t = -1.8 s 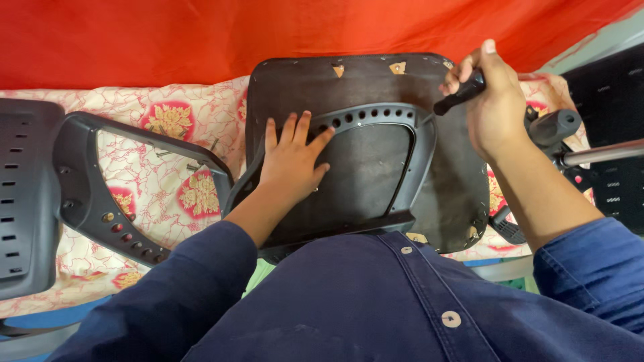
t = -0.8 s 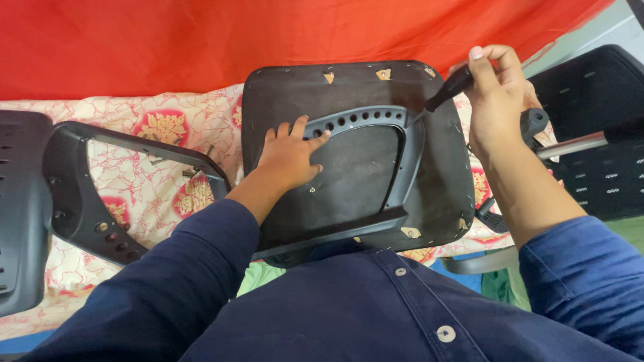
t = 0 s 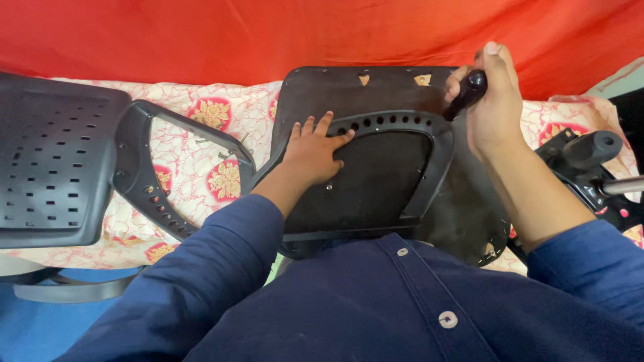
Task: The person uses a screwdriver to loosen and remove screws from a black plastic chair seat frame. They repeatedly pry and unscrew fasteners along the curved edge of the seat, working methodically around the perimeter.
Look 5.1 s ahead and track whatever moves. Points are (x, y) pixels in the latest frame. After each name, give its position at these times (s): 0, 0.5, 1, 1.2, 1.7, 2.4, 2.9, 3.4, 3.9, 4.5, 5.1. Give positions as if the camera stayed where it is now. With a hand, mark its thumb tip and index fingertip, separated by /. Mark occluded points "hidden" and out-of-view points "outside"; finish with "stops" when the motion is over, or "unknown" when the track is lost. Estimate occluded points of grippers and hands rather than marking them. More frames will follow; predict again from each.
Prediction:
black-handled screwdriver: (463, 99) (465, 102) (468, 93) (457, 101) (447, 94) (457, 100) (464, 97) (458, 103) (454, 95) (452, 98) (447, 93)
right hand: (491, 49)/(480, 67) (484, 57)/(471, 74) (490, 54)/(471, 69) (471, 63)/(450, 67) (459, 61)/(448, 74) (479, 60)/(465, 73) (486, 57)/(479, 72) (470, 65)/(478, 68) (470, 60)/(457, 72) (472, 59)/(466, 70) (458, 62)/(462, 58)

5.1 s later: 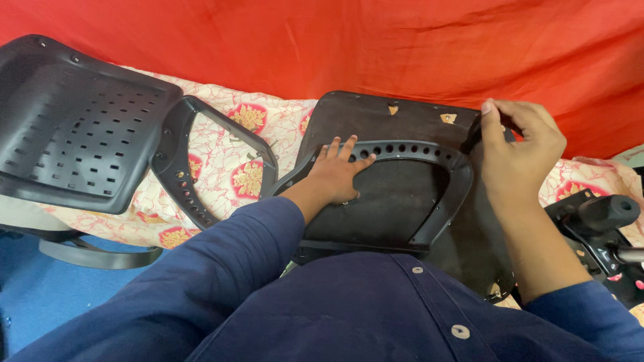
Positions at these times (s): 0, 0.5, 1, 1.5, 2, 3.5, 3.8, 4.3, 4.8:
black-handled screwdriver: (475, 135) (483, 138) (479, 142) (473, 142) (495, 142) (488, 134) (483, 139) (484, 138) (503, 133)
black plastic armrest frame with holes: (395, 148) (397, 147) (398, 147) (399, 145) (403, 146) (403, 145) (406, 145) stops
right hand: (489, 108)/(494, 106) (510, 108)/(492, 116) (505, 108)/(492, 115) (461, 127)/(469, 131) (529, 112)/(510, 122) (503, 112)/(496, 105) (500, 123)/(492, 124) (504, 118)/(497, 117) (542, 98)/(510, 117)

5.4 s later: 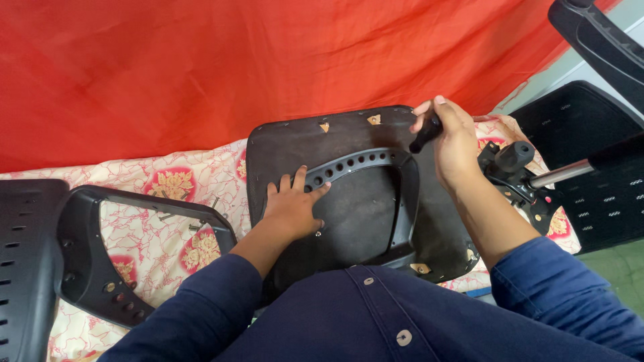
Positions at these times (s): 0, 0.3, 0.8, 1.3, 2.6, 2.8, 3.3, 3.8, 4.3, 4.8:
right hand: (439, 101)/(420, 113) (438, 103)/(438, 114) (443, 102)/(437, 107) (472, 92)/(451, 112) (436, 107)/(427, 110) (441, 105)/(436, 102) (440, 102)/(426, 109) (451, 99)/(432, 119) (445, 101)/(439, 112) (455, 104)/(447, 110)

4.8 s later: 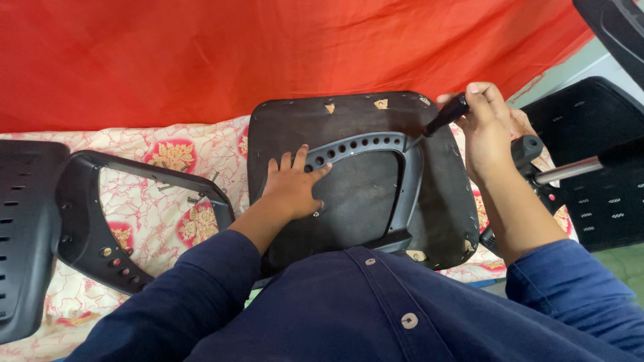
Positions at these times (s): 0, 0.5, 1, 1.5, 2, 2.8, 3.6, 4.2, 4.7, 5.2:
black-handled screwdriver: (441, 118) (446, 122) (449, 119) (453, 123) (459, 122) (458, 119) (448, 148) (450, 144) (391, 141) (388, 139)
right hand: (474, 87)/(465, 93) (486, 78)/(473, 95) (490, 86)/(476, 88) (506, 85)/(471, 106) (513, 83)/(478, 106) (513, 79)/(480, 102) (496, 112)/(469, 133) (494, 107)/(470, 129) (412, 117)/(408, 133) (407, 115)/(401, 132)

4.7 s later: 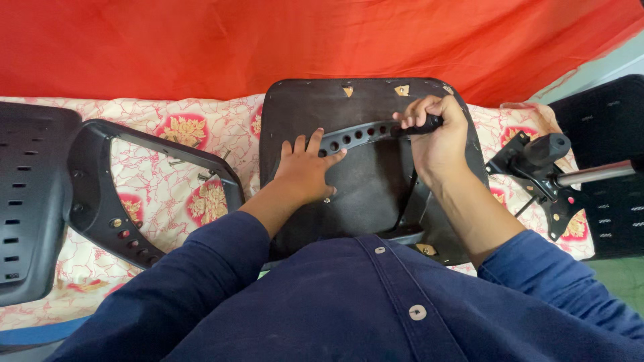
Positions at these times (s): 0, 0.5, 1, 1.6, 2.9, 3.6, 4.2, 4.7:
black-handled screwdriver: (410, 128) (407, 126) (413, 123) (398, 121) (411, 101) (383, 91) (379, 108) (390, 108)
black plastic armrest frame with holes: (359, 134) (360, 134) (359, 134) (356, 136) (382, 131) (375, 127) (378, 129) (370, 130)
left hand: (331, 196)/(343, 153) (332, 196)/(345, 153) (333, 196)/(344, 154) (333, 196)/(346, 154) (423, 118)/(418, 92) (410, 92)/(404, 91) (411, 91)/(394, 109) (392, 74)/(392, 91)
right hand: (435, 103)/(428, 120) (430, 101)/(422, 119) (442, 95)/(435, 113) (416, 86)/(409, 99) (443, 114)/(435, 121) (413, 173)/(425, 161) (417, 175)/(431, 164) (424, 151)/(436, 147)

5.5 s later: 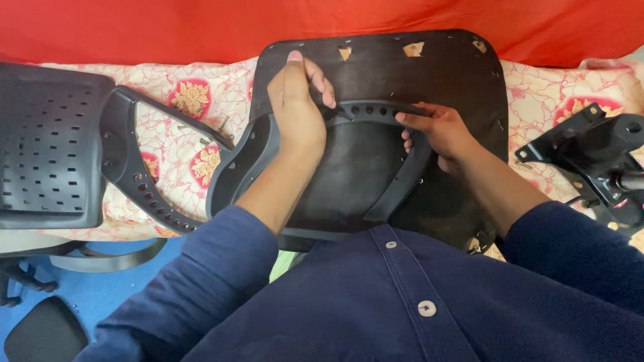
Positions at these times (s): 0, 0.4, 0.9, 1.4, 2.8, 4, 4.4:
black-handled screwdriver: (324, 101) (332, 103) (323, 113) (316, 117) (327, 110) hidden hidden
left hand: (297, 54)/(322, 88) (321, 73)/(340, 104) (318, 92)/(327, 111) (321, 130)/(303, 105) (337, 126)/(316, 114) (328, 131)/(335, 106) (347, 128)/(330, 113)

